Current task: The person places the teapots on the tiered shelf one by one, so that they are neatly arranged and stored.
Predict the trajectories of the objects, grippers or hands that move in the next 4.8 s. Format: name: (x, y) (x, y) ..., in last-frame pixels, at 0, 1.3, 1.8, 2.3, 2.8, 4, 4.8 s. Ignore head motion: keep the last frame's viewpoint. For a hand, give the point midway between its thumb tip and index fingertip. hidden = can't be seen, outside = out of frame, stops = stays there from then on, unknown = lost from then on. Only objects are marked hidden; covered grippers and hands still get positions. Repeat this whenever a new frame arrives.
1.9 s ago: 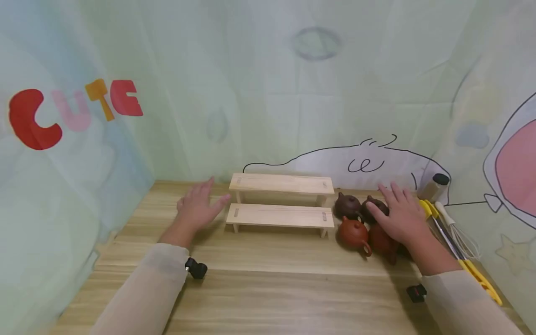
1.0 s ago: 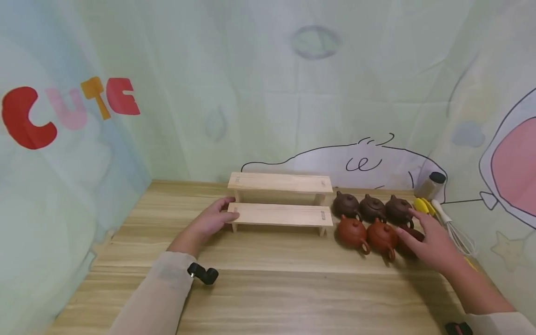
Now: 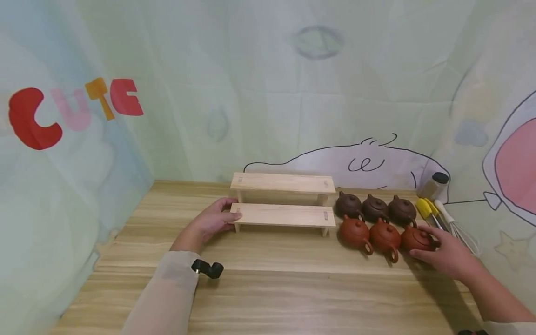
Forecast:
red clay teapot: (416, 240) (296, 199) (266, 179) (260, 174) stops
right hand: (401, 235) (284, 198) (255, 178) (249, 173) (270, 185) (365, 219) (369, 232)

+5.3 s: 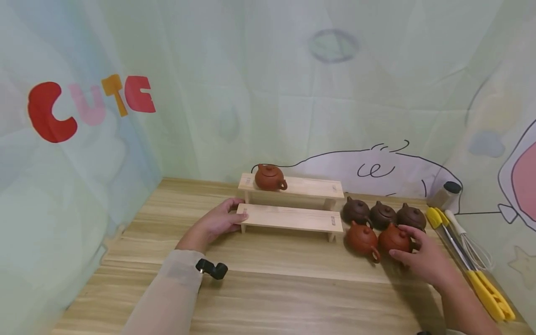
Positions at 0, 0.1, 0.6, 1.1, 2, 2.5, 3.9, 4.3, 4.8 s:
red clay teapot: (394, 241) (396, 237) (353, 211) (316, 186) (298, 177) stops
right hand: (381, 235) (382, 232) (340, 208) (304, 182) (286, 174) (301, 176) (353, 224) (351, 231) (349, 235)

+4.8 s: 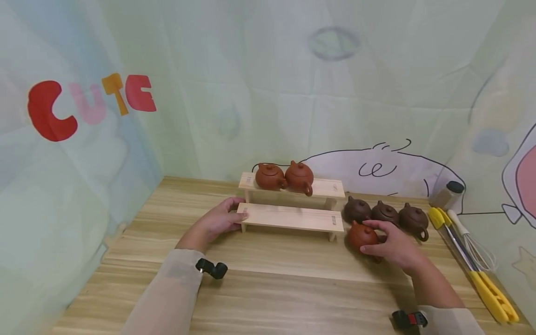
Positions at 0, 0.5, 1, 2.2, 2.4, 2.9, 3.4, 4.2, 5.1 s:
red clay teapot: (363, 238) (365, 227) (343, 196) (329, 182) stops
dark brown clay teapot: (414, 219) (414, 219) (414, 219) (414, 219) (414, 219) (414, 219) (413, 220) (413, 219) (365, 223)
right hand: (350, 235) (352, 223) (331, 193) (322, 174) (335, 177) (382, 203) (404, 212) (402, 215) (350, 219)

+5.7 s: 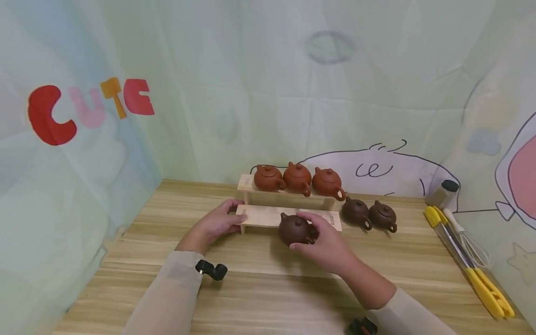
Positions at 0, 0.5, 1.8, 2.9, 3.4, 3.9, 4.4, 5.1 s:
dark brown clay teapot: (295, 230) (270, 214) (265, 210) stops
dark brown clay teapot: (383, 216) (383, 216) (383, 216) (383, 216) (383, 215) (385, 215) (388, 216) (352, 225)
right hand: (283, 228) (258, 211) (307, 222) (374, 210) (368, 211) (371, 211) (374, 212) (337, 221)

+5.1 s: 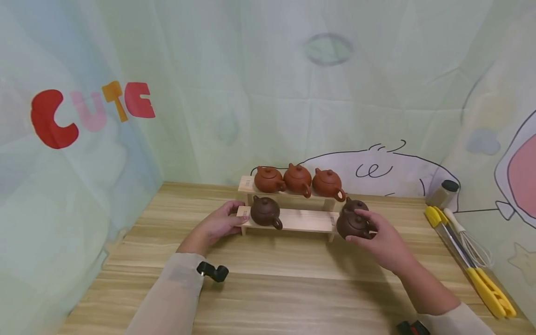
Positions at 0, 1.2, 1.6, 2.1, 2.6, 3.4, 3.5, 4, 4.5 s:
dark brown clay teapot: (353, 225) (294, 214) stops
dark brown clay teapot: (357, 207) (357, 207) (357, 207) (357, 207) (357, 207) (356, 211) (357, 211) (361, 216) (348, 223)
right hand: (338, 222) (282, 210) (284, 210) (321, 216) (350, 209) (342, 208) (342, 207) (348, 212) (336, 219)

